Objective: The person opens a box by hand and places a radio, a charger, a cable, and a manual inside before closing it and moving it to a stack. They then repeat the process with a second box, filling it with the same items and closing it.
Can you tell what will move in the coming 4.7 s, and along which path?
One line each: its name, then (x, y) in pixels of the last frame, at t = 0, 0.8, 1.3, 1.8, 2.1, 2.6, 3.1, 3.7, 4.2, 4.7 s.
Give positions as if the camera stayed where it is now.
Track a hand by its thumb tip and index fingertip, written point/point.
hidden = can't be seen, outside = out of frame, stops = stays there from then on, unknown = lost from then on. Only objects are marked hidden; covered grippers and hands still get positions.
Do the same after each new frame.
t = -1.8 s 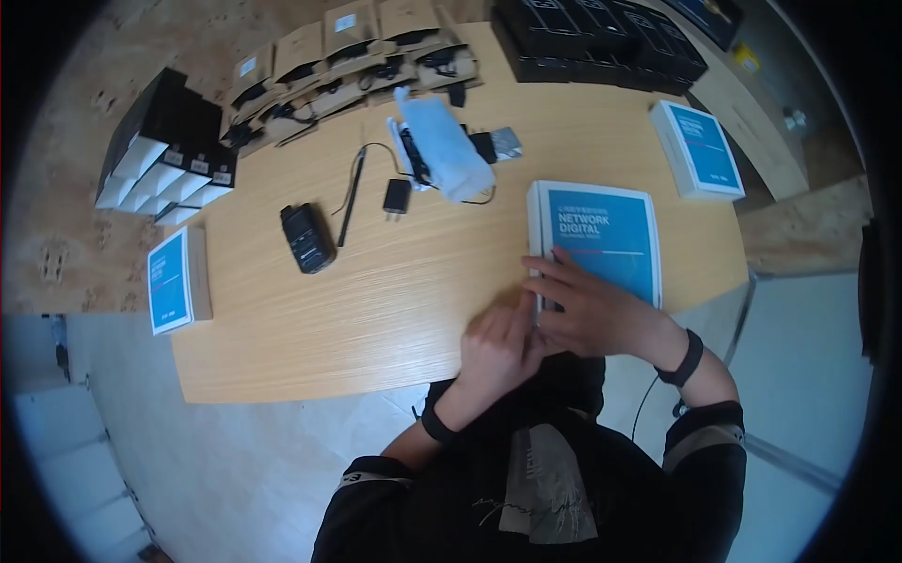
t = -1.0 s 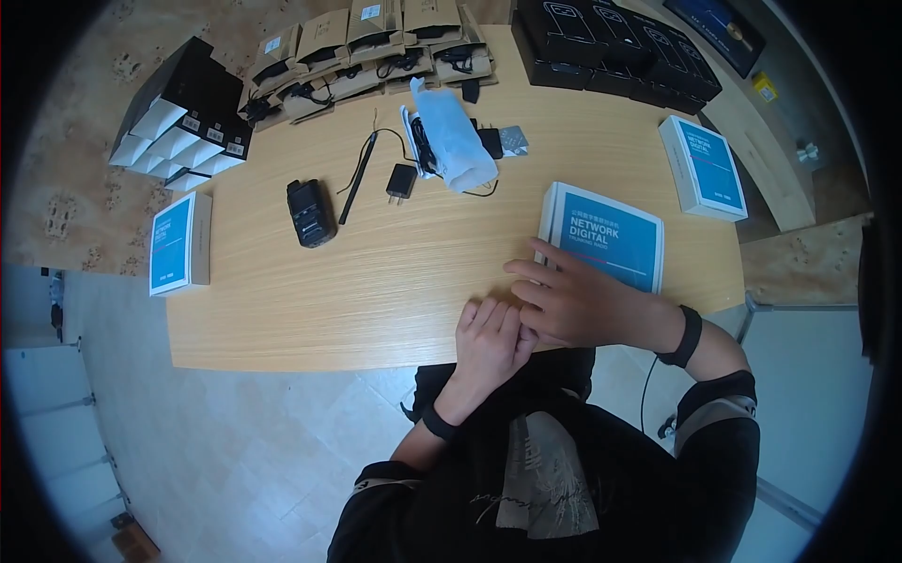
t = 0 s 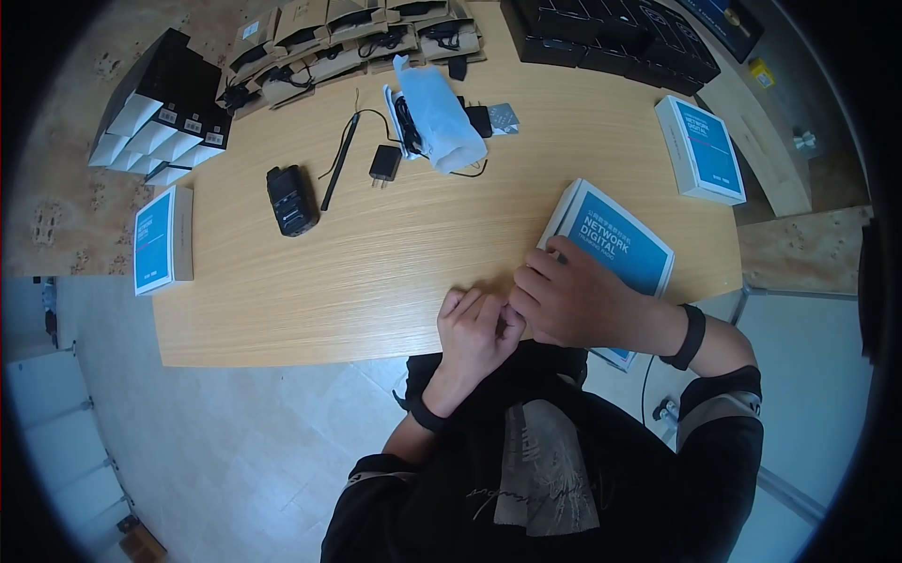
blue and white radio box: (595, 270) (592, 265) (588, 271) (591, 270) (617, 257) (596, 240) (599, 224) (590, 221) (587, 225) (585, 216)
black handheld radio: (292, 200) (292, 200) (292, 200) (292, 200) (292, 200) (292, 200) (292, 200) (295, 189) (530, 252) (568, 207)
left hand: (504, 305)/(501, 315) (501, 306)/(494, 315) (500, 300)/(499, 308) (500, 301)/(502, 303) (500, 304)/(504, 293) (481, 323)/(480, 317) (487, 329)/(499, 305) (315, 198)/(273, 167) (537, 293)/(553, 207) (588, 248)/(582, 191)
right hand: (527, 312)/(541, 297) (525, 310)/(533, 297) (565, 300)/(565, 289) (631, 305)/(607, 250) (734, 218)/(707, 167) (678, 219)/(683, 184) (659, 212)/(676, 170) (677, 260)/(672, 236) (652, 264)/(655, 239) (645, 267)/(650, 249)

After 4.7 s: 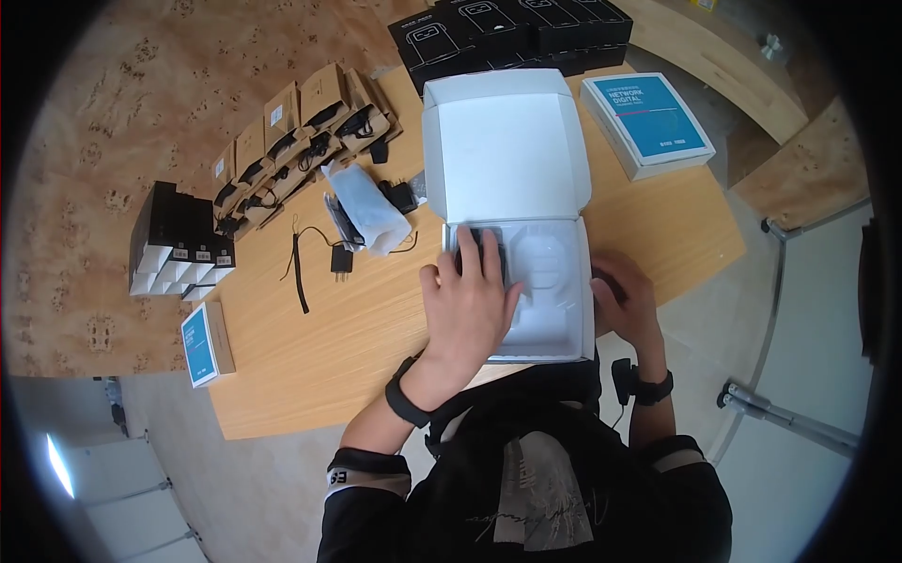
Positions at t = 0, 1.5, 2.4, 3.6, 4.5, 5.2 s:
blue and white radio box: (513, 253) (511, 233) stops
black wrist strap: (299, 274) (299, 274) (299, 298) (364, 275) (484, 325) (484, 325)
coiled black cable: (342, 222) (342, 222) (342, 222) (342, 222) (349, 230) (317, 225)
left hand: (513, 287)/(484, 238) (478, 295)/(481, 253) (288, 266)/(288, 264) (371, 283)/(374, 276) (345, 235)/(338, 204) (307, 233)/(306, 218)

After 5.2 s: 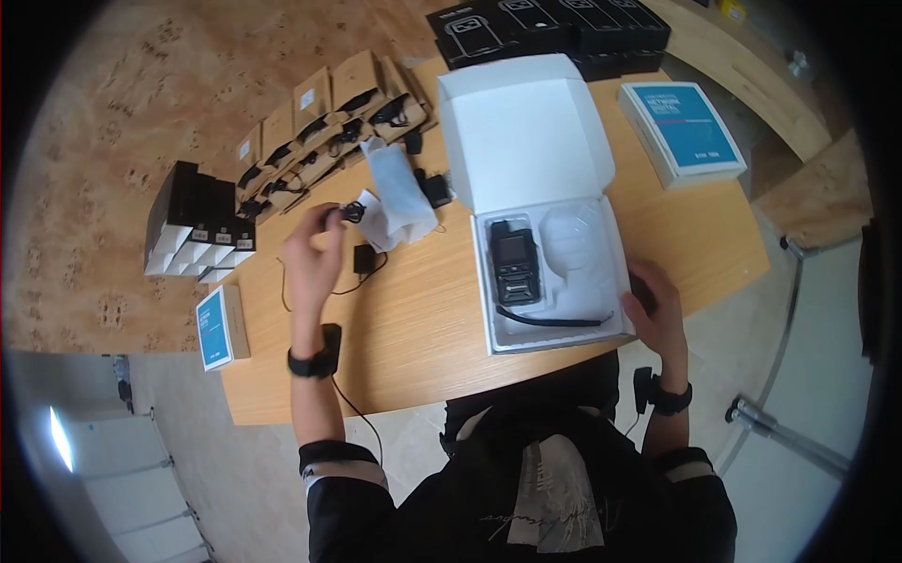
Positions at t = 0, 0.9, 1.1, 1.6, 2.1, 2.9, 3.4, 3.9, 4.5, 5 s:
blue and white radio box: (545, 236) (543, 232) (542, 230) (542, 225) (542, 229) (541, 232) (542, 236) (539, 230) (558, 257) (553, 242)
coiled black cable: (350, 213) (575, 311) stops
black charger plug: (437, 190) (441, 185) (417, 181) (597, 253) (569, 244) stops
small silvery accessory pouch: hidden hidden hidden hidden (449, 183) (562, 318) (587, 316) stops
left hand: (339, 220)/(338, 205) (442, 207)/(440, 176) (431, 187)/(424, 165) (587, 263)/(600, 221) (447, 186)/(444, 174) (544, 323)/(556, 303) (564, 382)/(576, 351) (549, 382)/(553, 365) (501, 354)/(488, 313) (480, 261)/(454, 199)
right hand: (624, 296)/(628, 266) (624, 299)/(628, 266) (624, 299)/(627, 266) (623, 299)/(628, 268) (622, 296)/(627, 266) (621, 296)/(627, 268) (626, 230)/(630, 194) (599, 164)/(596, 144) (628, 213)/(622, 208) (619, 203)/(625, 204)

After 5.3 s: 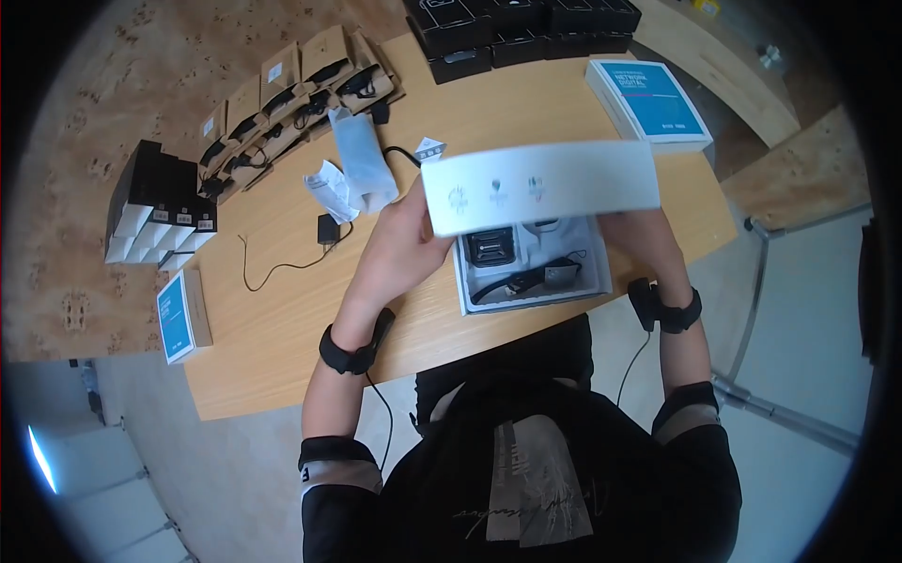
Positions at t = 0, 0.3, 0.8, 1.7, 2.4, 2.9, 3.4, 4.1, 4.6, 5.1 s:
blue and white radio box: (538, 225) (541, 233) (558, 228) (555, 229) (549, 229) (550, 240) (541, 232) (537, 230) (535, 227) (532, 223)
left hand: (458, 224)/(449, 170) (469, 244)/(449, 176) (350, 208)/(345, 167) (307, 195)/(308, 184) (480, 231)/(442, 148) (430, 272)/(439, 220) (488, 314)/(473, 266) (483, 308)/(465, 265) (477, 311)/(481, 276) (478, 307)/(487, 283)
right hand: (591, 197)/(590, 165) (603, 200)/(591, 169) (606, 192)/(592, 165) (601, 201)/(603, 152) (603, 213)/(595, 167) (629, 227)/(619, 195) (596, 294)/(620, 246) (599, 290)/(616, 249) (604, 284)/(620, 248) (609, 272)/(614, 243)

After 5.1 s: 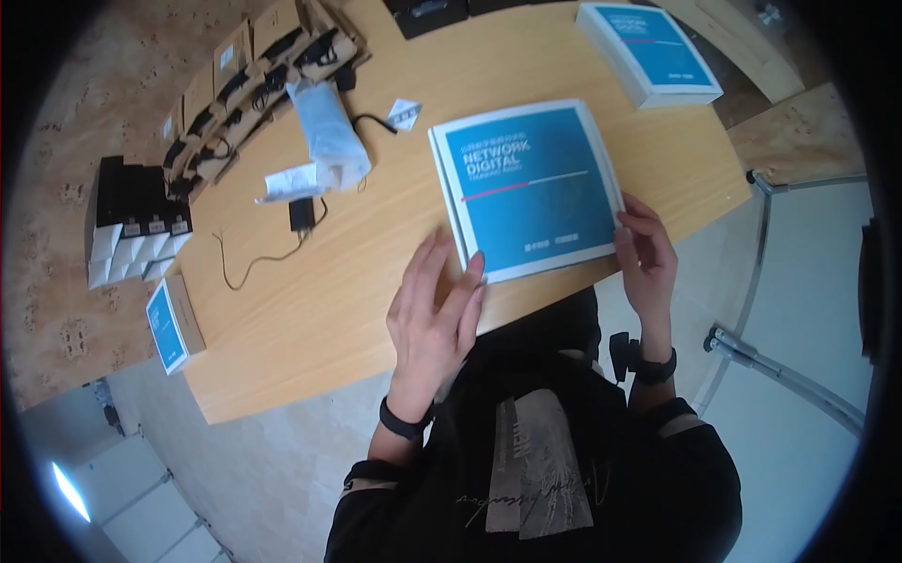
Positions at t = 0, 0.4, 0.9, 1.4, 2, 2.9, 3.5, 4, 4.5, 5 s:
blue and white radio box: (527, 189) (533, 189) (659, 37) (644, 39) (648, 33) (159, 336) (160, 329) (149, 331) stops
blue and white radio box: (650, 51) (650, 51) (650, 51) (650, 51) (650, 51) (650, 51) (650, 51) (644, 56) (593, 86) (566, 100)
left hand: (472, 289)/(479, 263) (496, 311)/(492, 270) (468, 309)/(470, 274) (511, 198)/(507, 148) (639, 71)/(591, 36) (149, 373)/(158, 365) (160, 367)/(162, 369) (153, 397)/(150, 396) (254, 304)/(236, 277) (488, 219)/(468, 149)
right hand: (617, 239)/(622, 207) (619, 217)/(622, 178) (752, 68)/(740, 56) (716, 51)/(706, 53) (724, 88)/(713, 75) (493, 244)/(475, 235) (493, 234)/(481, 229) (656, 48)/(684, 45) (617, 73)/(639, 54) (626, 108)/(633, 94)

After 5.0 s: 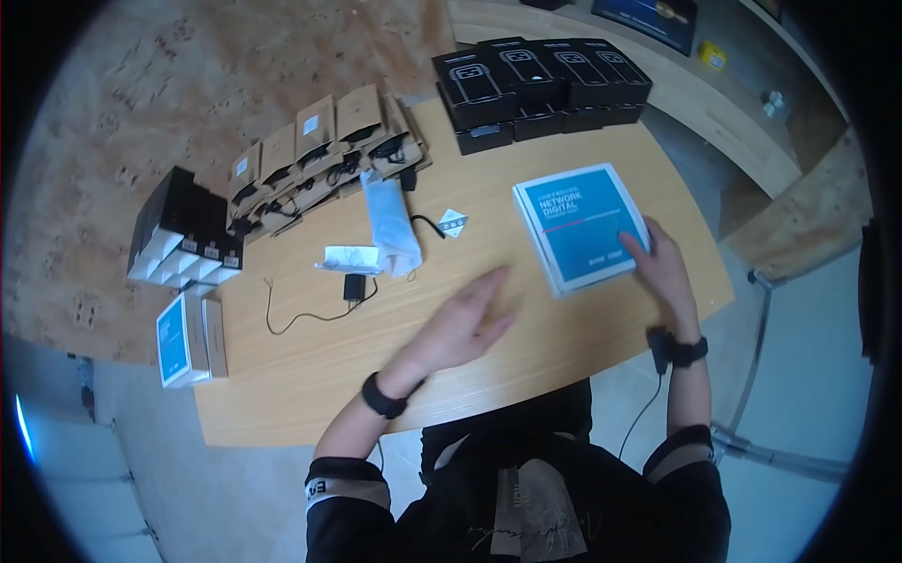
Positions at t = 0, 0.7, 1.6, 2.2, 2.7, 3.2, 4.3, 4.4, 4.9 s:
blue and white radio box: (581, 225) (552, 308) (543, 308) (562, 284) (568, 256) (582, 252) (627, 247) (621, 244) (600, 251)
pale blue plastic bag: (390, 224) (390, 224) (390, 224) (390, 224) (390, 224) (390, 224) (391, 221) (392, 213) (386, 201)
left hand: (510, 319)/(502, 263) (524, 401)/(501, 349) (518, 391)/(500, 346) (526, 385)/(523, 345) (525, 380)/(532, 346) (531, 380)/(539, 344) (426, 231)/(371, 199) (431, 235)/(369, 196) (404, 215)/(372, 203)
right hand: (626, 234)/(634, 221) (555, 381)/(544, 322) (517, 326)/(541, 324) (576, 346)/(548, 287) (626, 172)/(634, 142) (621, 272)/(626, 235) (678, 311)/(685, 288) (672, 309)/(679, 285) (657, 312)/(669, 283)

